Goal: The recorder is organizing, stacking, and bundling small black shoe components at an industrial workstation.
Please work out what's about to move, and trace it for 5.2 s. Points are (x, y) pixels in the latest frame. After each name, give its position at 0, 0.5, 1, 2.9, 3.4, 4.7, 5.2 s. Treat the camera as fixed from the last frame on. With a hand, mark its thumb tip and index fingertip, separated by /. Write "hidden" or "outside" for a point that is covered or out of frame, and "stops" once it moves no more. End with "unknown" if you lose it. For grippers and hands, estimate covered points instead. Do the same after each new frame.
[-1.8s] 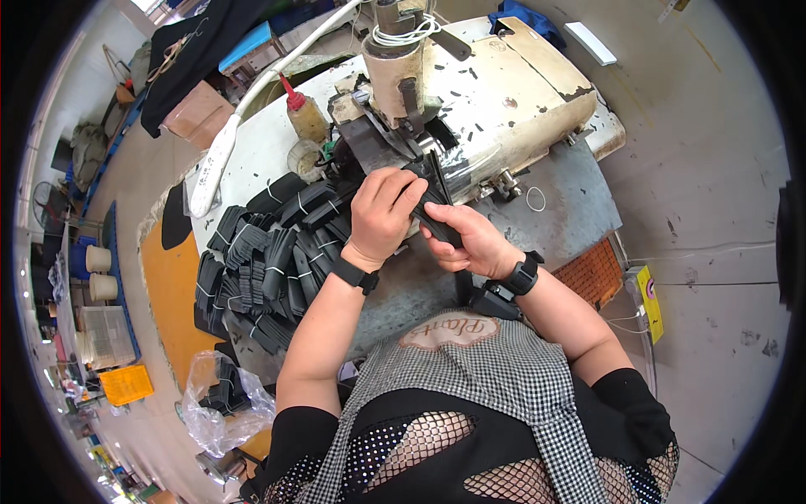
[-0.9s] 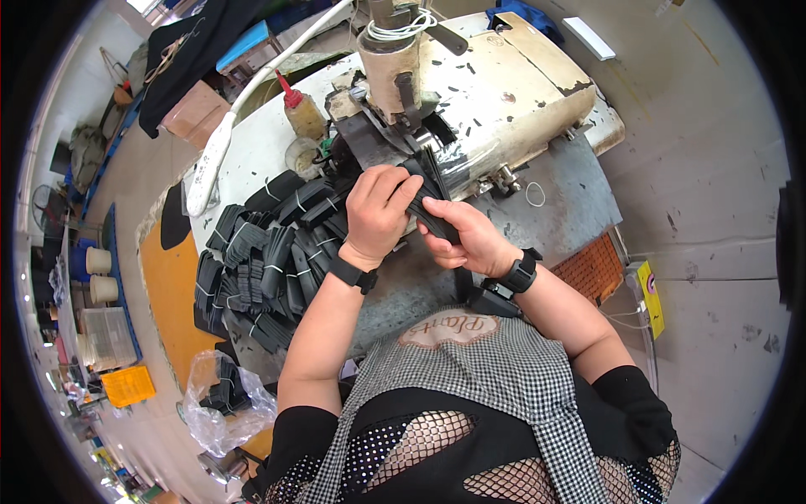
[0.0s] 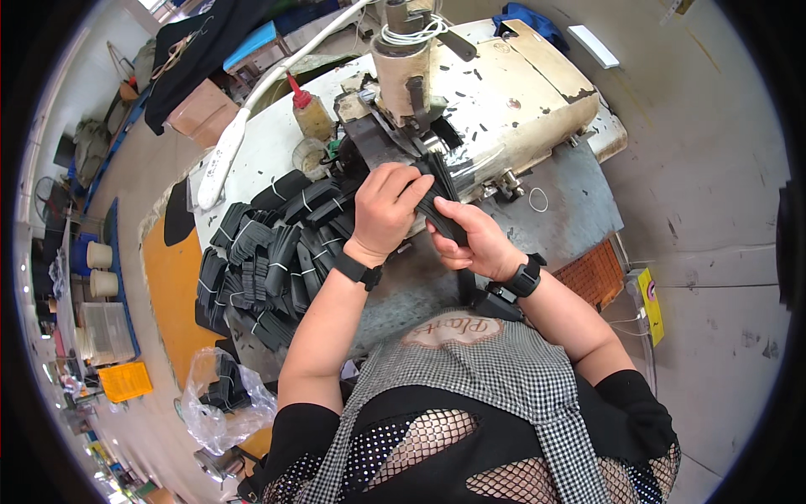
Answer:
right hand: (443, 197)/(434, 228) (443, 199)/(433, 231) (442, 199)/(430, 229) (449, 200)/(446, 221) stops

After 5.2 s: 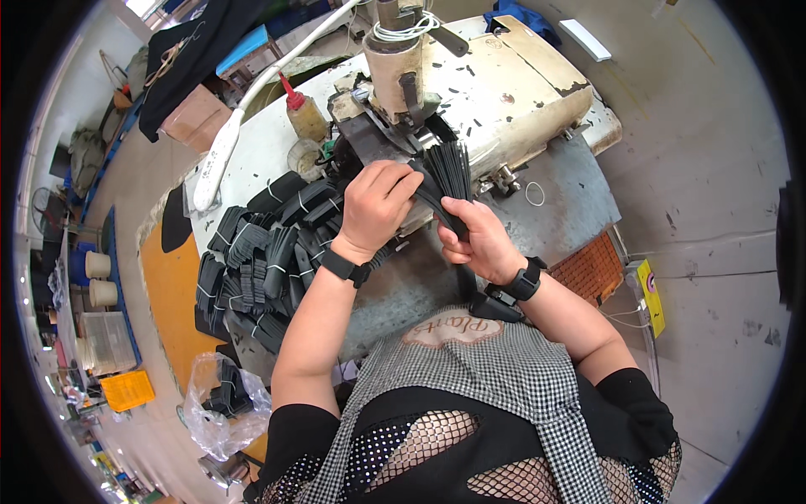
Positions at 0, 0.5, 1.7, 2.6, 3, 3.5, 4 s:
stack of black shoe strips: (447, 188) (451, 189) (453, 185) (453, 187) (456, 186) (480, 187) (533, 207)
left hand: (404, 192)/(421, 172) (403, 192)/(419, 173) (409, 187)/(423, 167) (404, 186)/(417, 172) (406, 186)/(421, 170) (492, 206)/(468, 215) (481, 236)/(469, 233)
right hand: (447, 200)/(447, 215) (448, 200)/(449, 213) (452, 195)/(454, 213) (450, 199)/(453, 213) (454, 197)/(457, 210) (496, 213)/(491, 237) (525, 228)/(527, 229)

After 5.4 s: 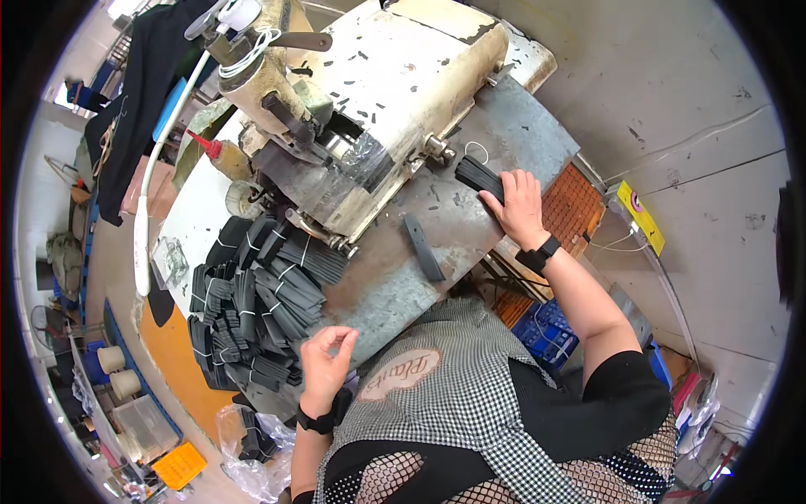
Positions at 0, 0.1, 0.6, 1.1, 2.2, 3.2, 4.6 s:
left hand: (353, 334)/(349, 334) (352, 337)/(349, 334) (346, 339)/(343, 339) (416, 318)/(413, 312) (366, 427)/(374, 439) unknown
right hand: (483, 196)/(499, 178) (485, 196)/(502, 174) (613, 247)/(626, 242) (633, 323)/(632, 324) (464, 232)/(456, 232) (444, 263)/(433, 258) (453, 267)/(443, 261)

